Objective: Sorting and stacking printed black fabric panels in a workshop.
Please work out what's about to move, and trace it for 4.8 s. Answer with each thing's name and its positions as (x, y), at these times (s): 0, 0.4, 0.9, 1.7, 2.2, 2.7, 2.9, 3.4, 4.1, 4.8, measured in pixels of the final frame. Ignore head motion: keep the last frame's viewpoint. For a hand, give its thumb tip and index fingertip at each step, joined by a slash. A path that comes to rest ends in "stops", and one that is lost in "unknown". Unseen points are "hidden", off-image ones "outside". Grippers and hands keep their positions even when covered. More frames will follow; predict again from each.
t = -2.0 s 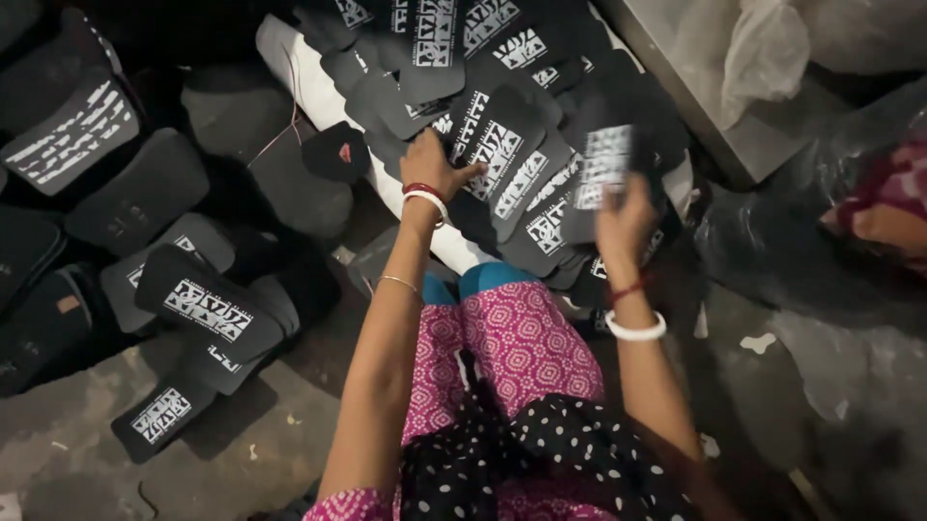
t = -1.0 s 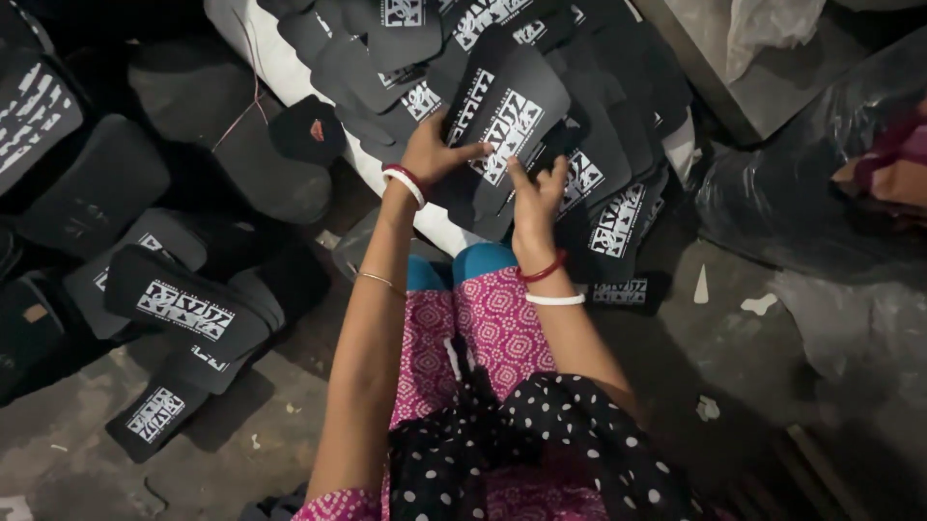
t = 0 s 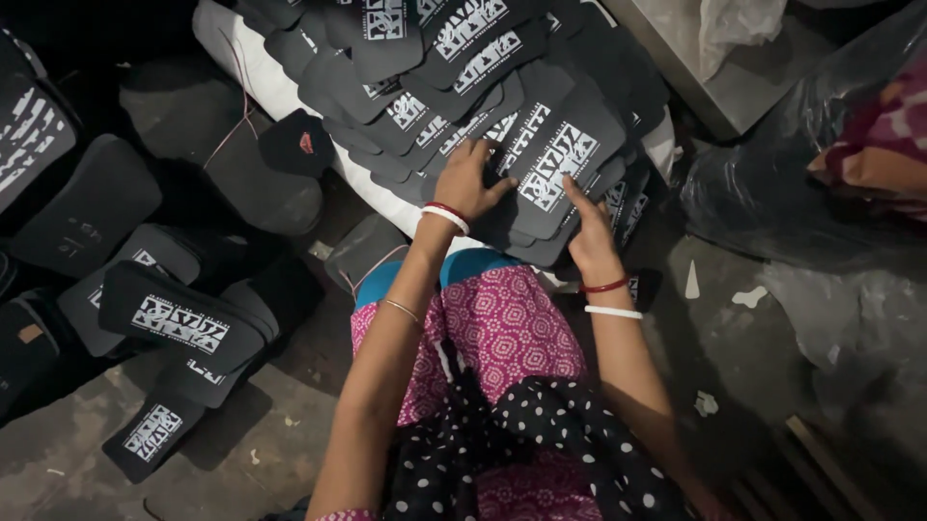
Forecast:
bunch of printed black fabric panels: (555, 164) (563, 168) (558, 171) (548, 185) (585, 221) (602, 219) (600, 218) (502, 251) (460, 296) (444, 303)
left hand: (514, 181)/(497, 143) (523, 177)/(502, 144) (516, 172)/(497, 142) (530, 167)/(510, 148) (536, 172)/(514, 142) (537, 179)/(500, 128) (537, 185)/(511, 143) (428, 249)/(418, 208) (261, 358)/(269, 343) (395, 285)/(402, 289)
right hand: (570, 182)/(564, 169) (562, 175)/(576, 161) (549, 185)/(604, 186) (556, 186)/(570, 173) (606, 224)/(596, 212) (619, 235)/(623, 213) (635, 248)/(634, 231) (569, 246)/(557, 224) (489, 267)/(482, 257) (470, 289)/(466, 265)

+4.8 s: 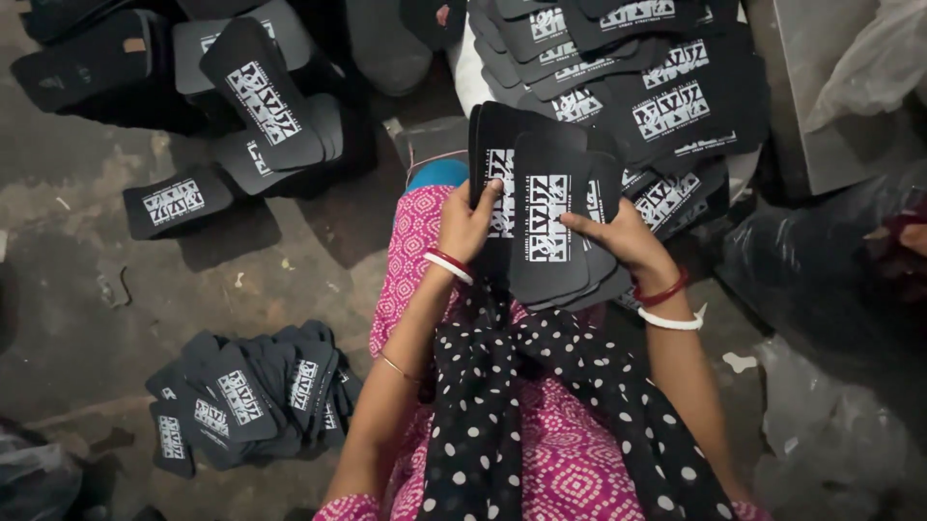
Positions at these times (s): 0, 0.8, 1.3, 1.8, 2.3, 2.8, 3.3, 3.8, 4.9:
bunch of printed black fabric panels: (545, 214) (563, 219) (556, 207) (540, 204) (534, 202) (498, 177) (535, 190) (503, 191) (499, 158)
left hand: (498, 182)/(496, 193) (534, 213)/(528, 210) (496, 176)/(492, 181) (474, 182)/(436, 145) (461, 170)/(473, 172) (414, 149)/(409, 126) (148, 87)/(174, 106) (466, 185)/(413, 155) (468, 145)/(494, 148)
right hand: (565, 219)/(566, 200) (619, 189)/(589, 183) (572, 202)/(571, 188) (562, 196)/(552, 180) (567, 198)/(552, 187) (517, 185)/(518, 160) (550, 197)/(562, 164) (534, 184)/(521, 167) (503, 104)/(513, 78)

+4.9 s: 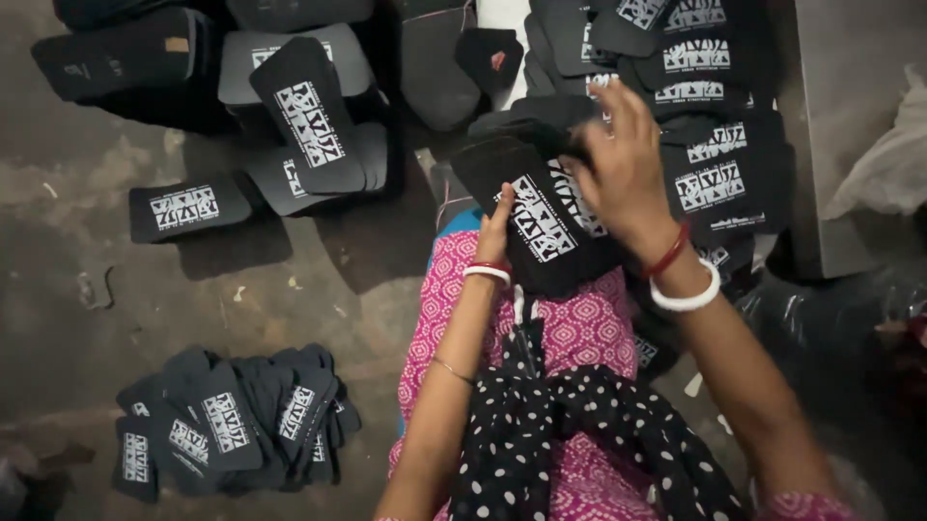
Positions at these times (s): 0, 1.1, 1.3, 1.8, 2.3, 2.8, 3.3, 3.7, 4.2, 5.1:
bunch of printed black fabric panels: (542, 205) (548, 181) (541, 175) (547, 177) (550, 179) (548, 180) (569, 180) (568, 183) (575, 189) (560, 204)
left hand: (507, 186)/(527, 190) (512, 166)/(539, 164) (505, 159)/(544, 158) (495, 157)/(534, 152) (508, 163)/(550, 166) (514, 163)/(545, 167) (532, 161)/(562, 168) (523, 161)/(565, 173) (528, 158)/(570, 168) (512, 172)/(540, 177)
right hand: (566, 159)/(583, 137) (602, 133)/(611, 118) (585, 133)/(599, 111) (680, 142)/(695, 140) (681, 64)/(700, 60) (594, 105)/(593, 92) (646, 127)/(639, 126) (616, 118)/(616, 114) (642, 136)/(647, 117) (608, 137)/(606, 122)

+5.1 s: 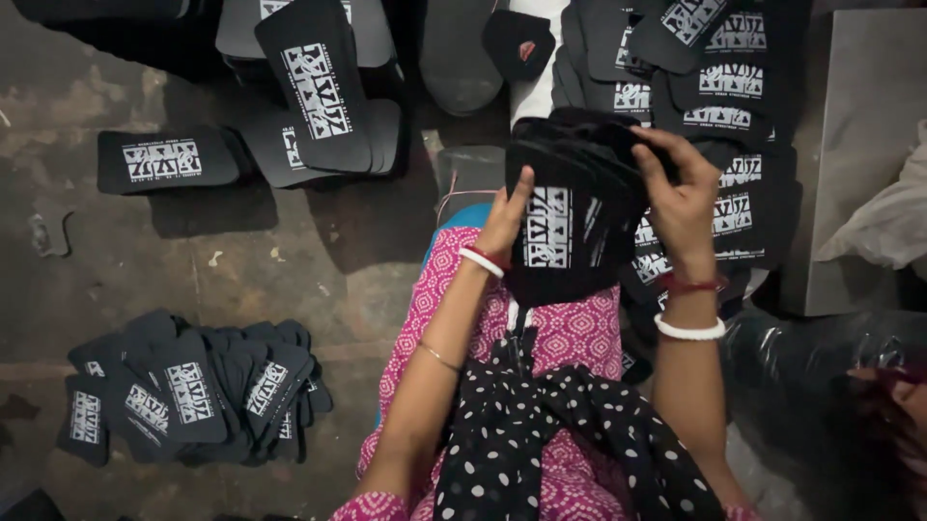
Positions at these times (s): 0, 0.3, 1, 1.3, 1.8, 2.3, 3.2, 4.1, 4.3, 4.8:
bunch of printed black fabric panels: (572, 210) (544, 206) (551, 200) (551, 201) (552, 198) (528, 191) (475, 194) (403, 286) (413, 284) (408, 290)
left hand: (525, 169)/(551, 175) (493, 160)/(523, 171) (502, 150)/(531, 165) (501, 153)/(525, 174) (500, 150)/(532, 169) (467, 152)/(512, 161) (411, 190)/(418, 157) (369, 317)/(335, 287) (370, 329)/(331, 293) (384, 330)/(329, 249)
right hand: (637, 149)/(637, 132) (768, 177)/(767, 158) (605, 104)/(609, 91) (608, 122)/(613, 122) (616, 163)/(615, 162) (626, 150)/(642, 134) (524, 212)/(533, 175) (442, 296)/(456, 225) (464, 281)/(475, 229) (458, 297)/(447, 252)

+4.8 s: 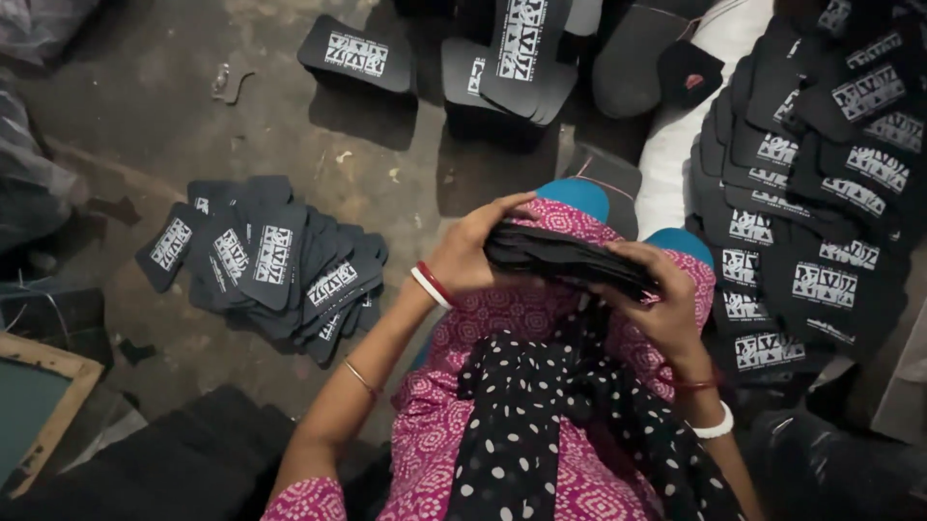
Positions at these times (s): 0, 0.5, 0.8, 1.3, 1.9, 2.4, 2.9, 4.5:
bunch of printed black fabric panels: (569, 259) (563, 248) (580, 245) (574, 236) (570, 248) (579, 235) (574, 227) (701, 263)
left hand: (535, 281)/(535, 191) (533, 267)/(539, 218) (533, 261)/(541, 214) (536, 251)/(540, 189) (525, 261)/(515, 202) (545, 249)/(534, 190) (543, 251)/(544, 199) outside
right hand: (600, 289)/(617, 244) (533, 300)/(581, 194) (532, 285)/(559, 200) (592, 265)/(591, 219) (619, 290)/(634, 237) (607, 261)/(638, 222) (603, 239)/(587, 183) (697, 268)/(702, 255)

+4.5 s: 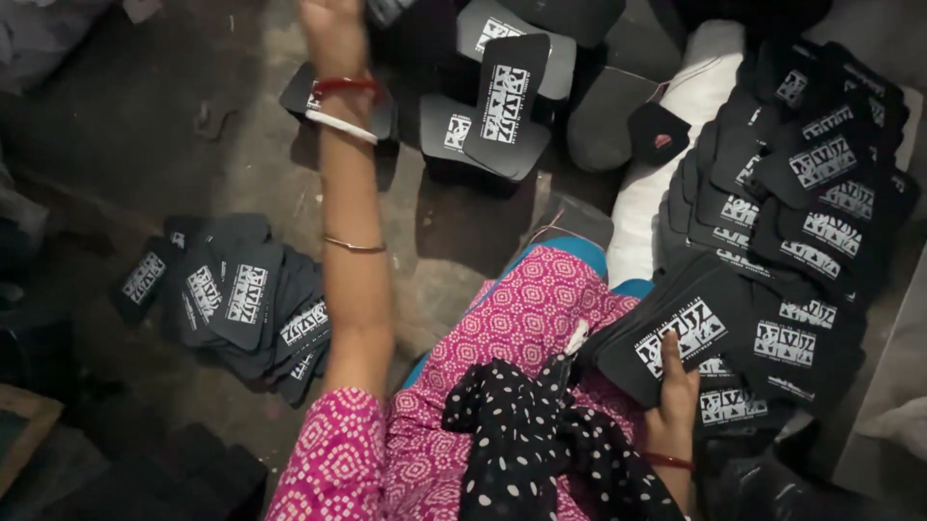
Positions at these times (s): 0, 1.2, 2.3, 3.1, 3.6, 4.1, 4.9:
bunch of printed black fabric panels: (674, 330) (669, 320) (444, 213) (386, 254) (375, 250) (365, 257) (368, 269)
small stack of printed black fabric panels: (505, 101) (495, 37) (424, 124) stops
left hand: outside (474, 14)/outside (350, 298)/(298, 262) (363, 284)/(348, 254) (349, 278)/(333, 251) (356, 286)/(342, 251) (368, 289)/(353, 256)
right hand: (670, 336)/(674, 322) (673, 326)/(675, 311) (473, 243)/(479, 190) (420, 258)/(419, 227) (418, 255)/(420, 223) (383, 272)/(366, 224) (389, 262)/(376, 249)

